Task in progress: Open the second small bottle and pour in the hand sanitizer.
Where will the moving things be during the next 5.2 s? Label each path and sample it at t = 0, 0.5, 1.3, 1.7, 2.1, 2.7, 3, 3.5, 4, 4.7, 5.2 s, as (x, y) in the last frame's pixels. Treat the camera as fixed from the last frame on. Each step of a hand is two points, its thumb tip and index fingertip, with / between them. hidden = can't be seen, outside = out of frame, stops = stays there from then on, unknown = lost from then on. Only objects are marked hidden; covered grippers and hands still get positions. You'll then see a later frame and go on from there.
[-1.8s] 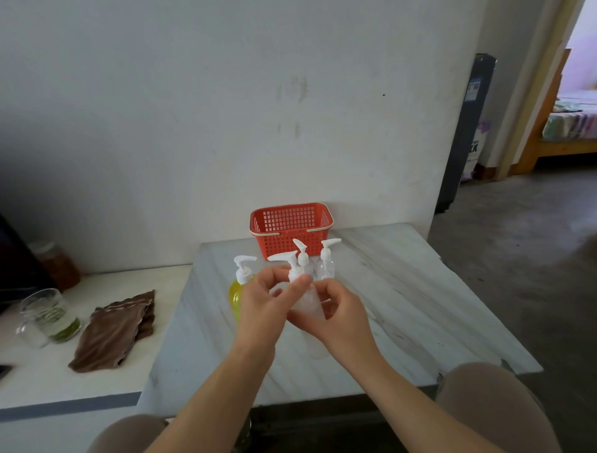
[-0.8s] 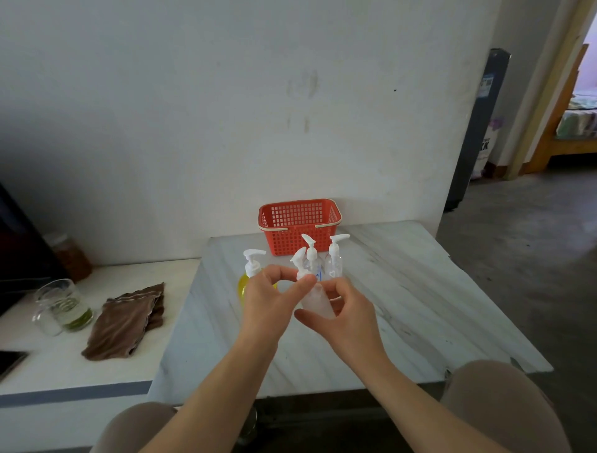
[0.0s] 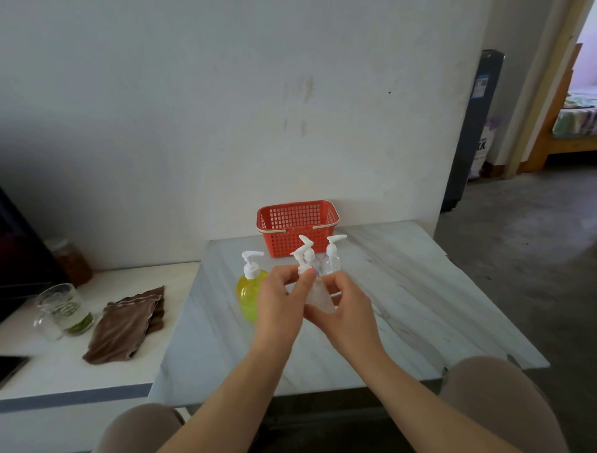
frosted white small pump bottle: (316, 291) (318, 293) (360, 270) (367, 265) stops
clear small bottle with blue label: (314, 264) (315, 265) (316, 266) (318, 264) (319, 278) (304, 304) (306, 315) (309, 309) (307, 314) (311, 319) (311, 323)
white pump head with dip tube: (308, 244) (308, 244) (308, 244) (308, 243) (307, 248) (316, 261) (313, 266) (315, 263) (312, 265) (304, 274) (309, 278)
left hand: (309, 265)/(310, 265) (320, 272)/(327, 276) (312, 252)/(306, 246) (315, 251)/(316, 244) (316, 259)/(317, 252) (314, 272)/(325, 267) (316, 277)/(320, 274) (315, 276)/(320, 262) (314, 282)/(307, 259) (320, 289)/(311, 272) (314, 290)/(316, 268)
right hand: (292, 298)/(316, 282) (304, 305)/(307, 287) (351, 268)/(356, 267) (357, 271)/(370, 248) (326, 287)/(333, 263) (305, 301)/(303, 282) (305, 307)/(301, 289) (305, 302)/(304, 277) (302, 305)/(302, 281) (302, 313)/(303, 285) (303, 318)/(306, 290)

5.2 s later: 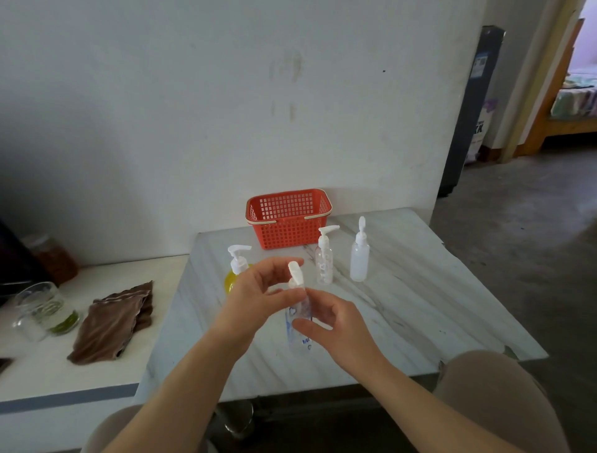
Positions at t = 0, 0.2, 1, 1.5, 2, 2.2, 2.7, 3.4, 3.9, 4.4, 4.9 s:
clear small bottle with blue label: (298, 325) (300, 324) (336, 304) (338, 278) (336, 277) (331, 279) (275, 265) (291, 273) (292, 273) stops
white pump head with dip tube: (297, 276) (301, 278) (257, 252) (304, 273) (309, 271) (311, 275) hidden hidden hidden hidden hidden
yellow hand sanitizer pump bottle: (233, 279) (233, 279) (233, 279) (233, 279) (233, 279) (233, 279) (246, 287) (264, 300) (264, 299) (266, 299) (270, 298)
left hand: (302, 288)/(304, 265) (294, 291)/(305, 274) (268, 255)/(260, 234) (294, 288)/(297, 279) (308, 284)/(304, 280) (301, 278)/(298, 276) (235, 240)/(238, 247) (256, 267)/(263, 269) (250, 270)/(268, 258) (265, 249)/(275, 256) (261, 258)/(275, 259)
right hand: (291, 317)/(295, 287) (293, 317)/(295, 288) (329, 294)/(332, 277) (330, 279)/(334, 259) (326, 281)/(334, 261) (322, 288)/(327, 265) (263, 276)/(266, 250) (278, 281)/(280, 257) stops

